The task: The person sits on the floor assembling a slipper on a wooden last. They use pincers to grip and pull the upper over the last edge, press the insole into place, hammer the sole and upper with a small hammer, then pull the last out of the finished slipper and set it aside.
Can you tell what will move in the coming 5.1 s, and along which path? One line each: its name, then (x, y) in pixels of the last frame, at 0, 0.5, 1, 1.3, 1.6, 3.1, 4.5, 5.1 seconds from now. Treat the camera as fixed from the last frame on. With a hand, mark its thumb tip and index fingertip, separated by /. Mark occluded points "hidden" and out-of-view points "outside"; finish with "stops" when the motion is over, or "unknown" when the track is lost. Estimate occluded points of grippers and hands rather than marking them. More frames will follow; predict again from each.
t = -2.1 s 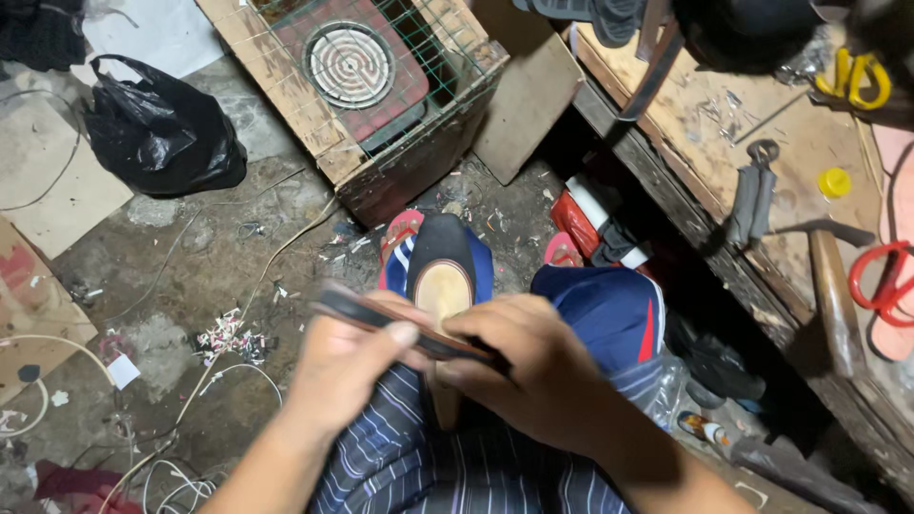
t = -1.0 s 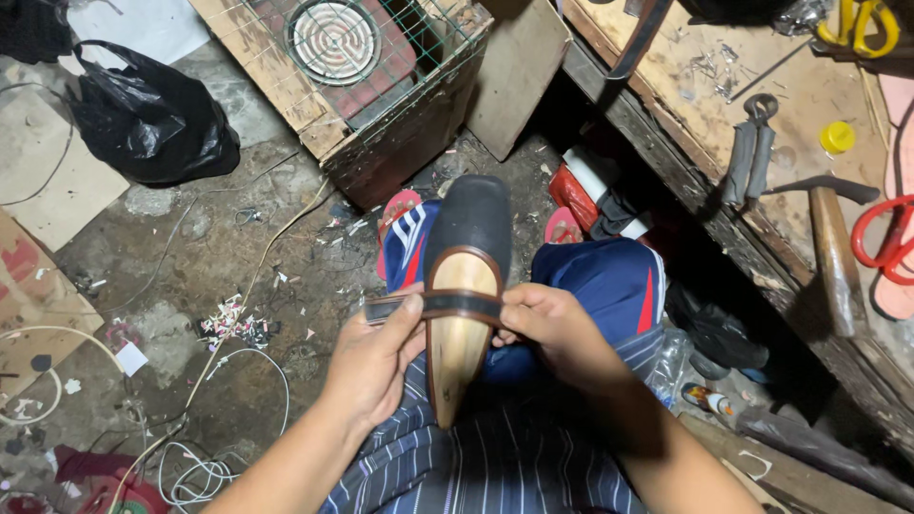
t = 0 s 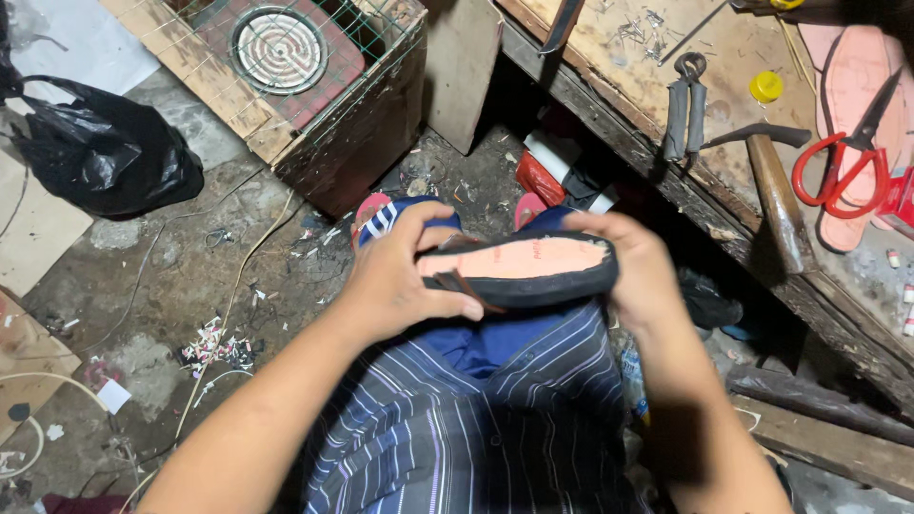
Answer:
black slipper on wooden last: (511, 271) (509, 265) (520, 253) (518, 249) (524, 249) (480, 227) (429, 221) (437, 223)
black strap with brown edging: (457, 274) (500, 282) (513, 270) (514, 262) (520, 262) (516, 276) (470, 220) (473, 217)
red-handled scissors: (854, 154) (854, 154) (854, 154) (854, 154) (854, 154) (854, 154) (532, 273) (527, 263)
left hand: (481, 320)/(460, 227) (511, 299)/(499, 215) (517, 287)/(511, 223) (514, 278)/(513, 217) (514, 277)/(518, 217) (516, 288)/(517, 246) (452, 245)/(464, 213) (452, 241)/(468, 220)
right hand: (577, 239)/(569, 220) (517, 239)/(511, 228) (538, 253)/(525, 218) (526, 294)/(522, 213) (521, 294)/(524, 209) (530, 295)/(541, 219) (517, 298)/(518, 274) (515, 291)/(510, 267)

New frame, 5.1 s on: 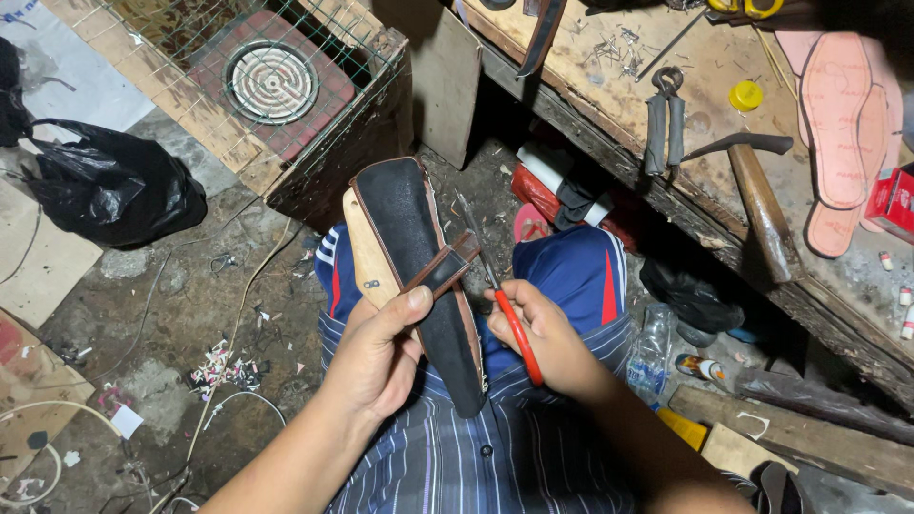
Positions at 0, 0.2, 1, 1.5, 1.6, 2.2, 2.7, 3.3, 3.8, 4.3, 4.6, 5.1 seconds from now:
black slipper on wooden last: (413, 271) (412, 270) (403, 267) (399, 266) (398, 266) (387, 257) (426, 260) (481, 268) (484, 259) (486, 254) stops
black strap with brown edging: (441, 268) (441, 267) (437, 275) (434, 273) (432, 272) (413, 286) (461, 310) (469, 282) (473, 274) (474, 270) (475, 269) (493, 231)
red-handled scissors: (500, 297) (500, 295) (488, 312) (483, 314) (487, 312) (836, 139) (849, 152) stops
left hand: (421, 294)/(439, 268) (422, 290)/(442, 263) (429, 291)/(431, 259) (424, 291)/(429, 258) (422, 288)/(424, 255) (403, 301)/(422, 259) (446, 323)/(460, 262) (466, 300)/(464, 233) (476, 290)/(472, 227) (478, 287)/(476, 230) (476, 286)/(475, 231) (486, 286)/(485, 279)
right hand: (492, 321)/(490, 296) (493, 315)/(488, 298) (481, 346)/(474, 308) (475, 346)/(472, 317) (474, 344)/(475, 329) (794, 167)/(827, 163) (449, 350)/(456, 254) (487, 302)/(480, 231) (500, 243)/(489, 231) (514, 248)/(496, 236) (514, 259)/(491, 243) (514, 256)/(494, 242)

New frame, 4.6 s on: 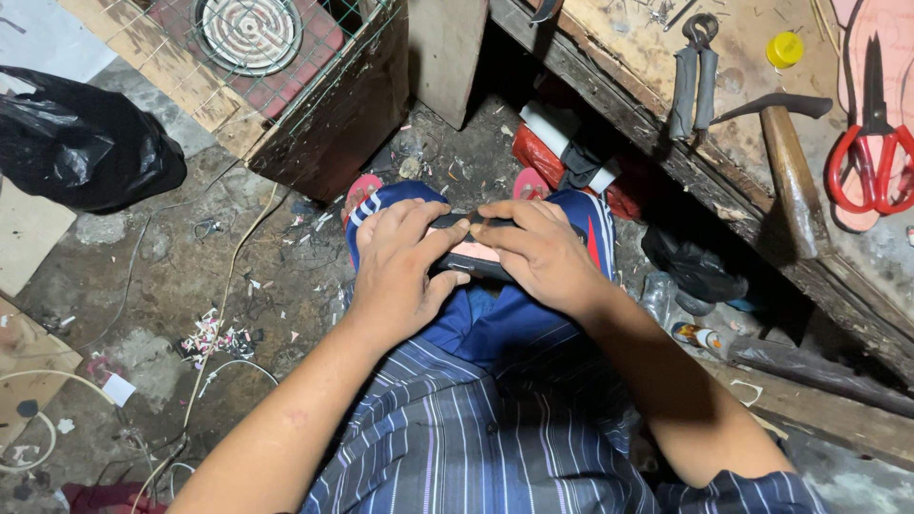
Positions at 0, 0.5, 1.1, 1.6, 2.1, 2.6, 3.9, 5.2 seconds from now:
black slipper on wooden last: (476, 250) (478, 247) (479, 237) (481, 239) (482, 238) (495, 221) (511, 223) (512, 225)
black strap with brown edging: (463, 266) (482, 223) (484, 217) (483, 223) (495, 219) (500, 210) (496, 221) (490, 219)
wooden-handled hammer: (790, 166) (790, 166) (790, 166) (790, 166) (790, 166) (790, 166) (560, 251) (527, 262)
left hand: (463, 285)/(462, 226) (474, 284)/(473, 277) (478, 265)/(474, 250) (480, 269)/(467, 216) (479, 262)/(482, 230) (482, 244)/(487, 221) (476, 224)/(479, 210) (491, 259)/(478, 189)
right hand: (505, 253)/(480, 236) (506, 250)/(484, 234) (512, 242)/(490, 225) (499, 274)/(495, 234) (492, 266)/(492, 241) (503, 242)/(502, 228) (573, 312)/(575, 258) (551, 306)/(549, 280)

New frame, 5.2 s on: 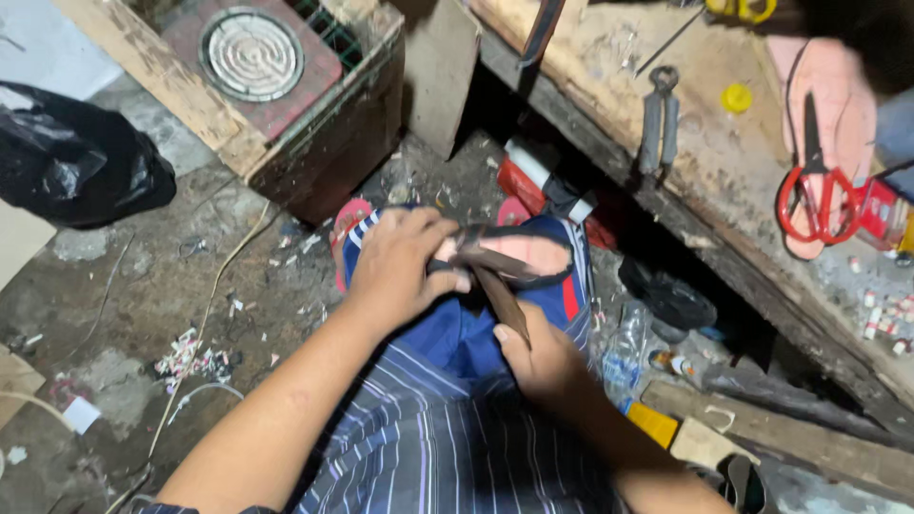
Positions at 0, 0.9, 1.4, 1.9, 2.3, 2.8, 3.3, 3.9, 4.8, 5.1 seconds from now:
black slipper on wooden last: (486, 256) (492, 262) (509, 248) (423, 245) (461, 284) (456, 254) (491, 293) (477, 289) (495, 251) (485, 248)
black strap with brown edging: (466, 250) (470, 257) (460, 263) (432, 231) (462, 305) (478, 273) (516, 310) (501, 312) (498, 246) (478, 245)
wooden-handled hammer: (497, 290) (552, 268) (822, 205) (821, 206) (816, 215) stops
left hand: (466, 286)/(456, 222) (462, 299)/(458, 231) (497, 305)/(489, 229) (406, 254)/(451, 234) (434, 316)/(488, 284) (450, 291)/(484, 244) (380, 278)/(391, 163) (350, 235)/(381, 183) (345, 220)/(362, 220) (342, 215)/(366, 212)
right hand: (521, 331)/(519, 307) (565, 321)/(572, 316) (790, 250)/(837, 250) (769, 267)/(819, 249) (503, 336)/(517, 291) (521, 383)/(512, 272) (570, 405)/(576, 291) (562, 388)/(549, 291) (634, 298)/(581, 252) (606, 297)/(577, 252)

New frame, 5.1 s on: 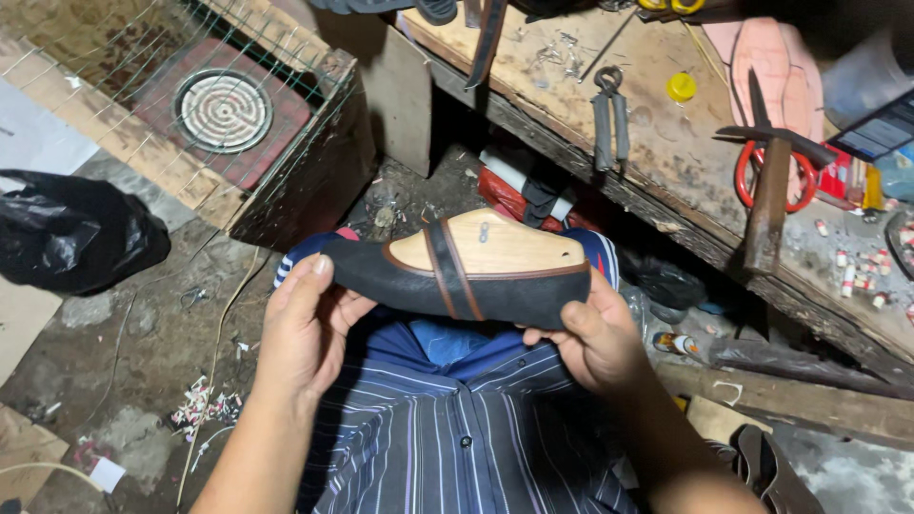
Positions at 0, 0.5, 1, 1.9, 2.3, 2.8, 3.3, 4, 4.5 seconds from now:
black slipper on wooden last: (457, 271) (441, 258) (475, 275) (462, 316) (426, 279) (440, 243) (678, 106) (326, 215) outside
black strap with brown edging: (450, 270) (452, 221) (495, 269) (521, 304) (426, 279) (439, 243) (676, 98) (336, 223) outside
left hand: (324, 261)/(346, 254) (463, 353)/(467, 276) (381, 292)/(409, 255) (324, 268)/(418, 265) (383, 297)/(423, 247) (397, 291)/(411, 238) (352, 234)/(349, 221) (450, 285)/(450, 234) outside
right hand: (571, 302)/(544, 262) (458, 370)/(466, 320) (601, 250)/(574, 233) (602, 276)/(566, 232) (505, 299)/(488, 256) (486, 336)/(472, 279) (706, 236)/(652, 181) (424, 275)/(435, 206) (447, 16)/(432, 1)

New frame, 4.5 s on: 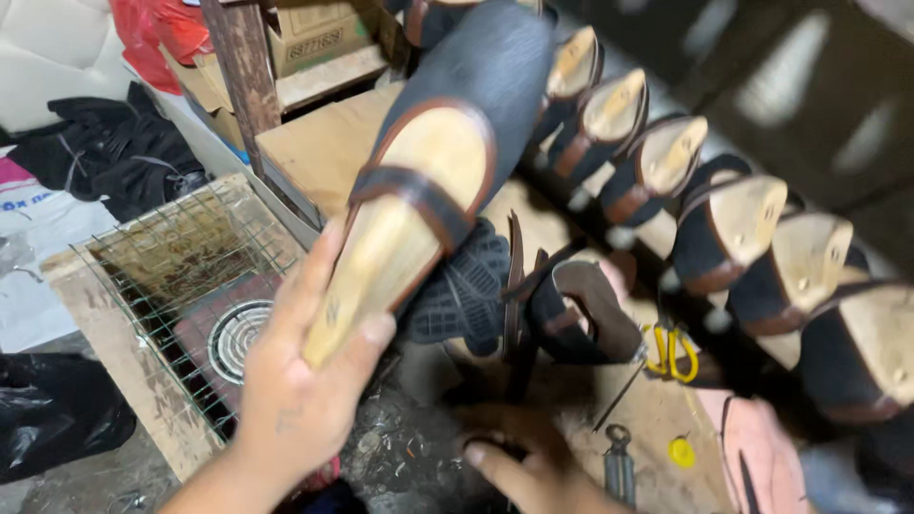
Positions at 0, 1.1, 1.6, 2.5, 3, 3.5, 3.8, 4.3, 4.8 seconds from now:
bare wooden shoe last: hidden hidden hidden (243, 277) outside outside outside outside outside
bare wooden shoe last: hidden hidden hidden (392, 333) outside (777, 487) (726, 476) outside outside

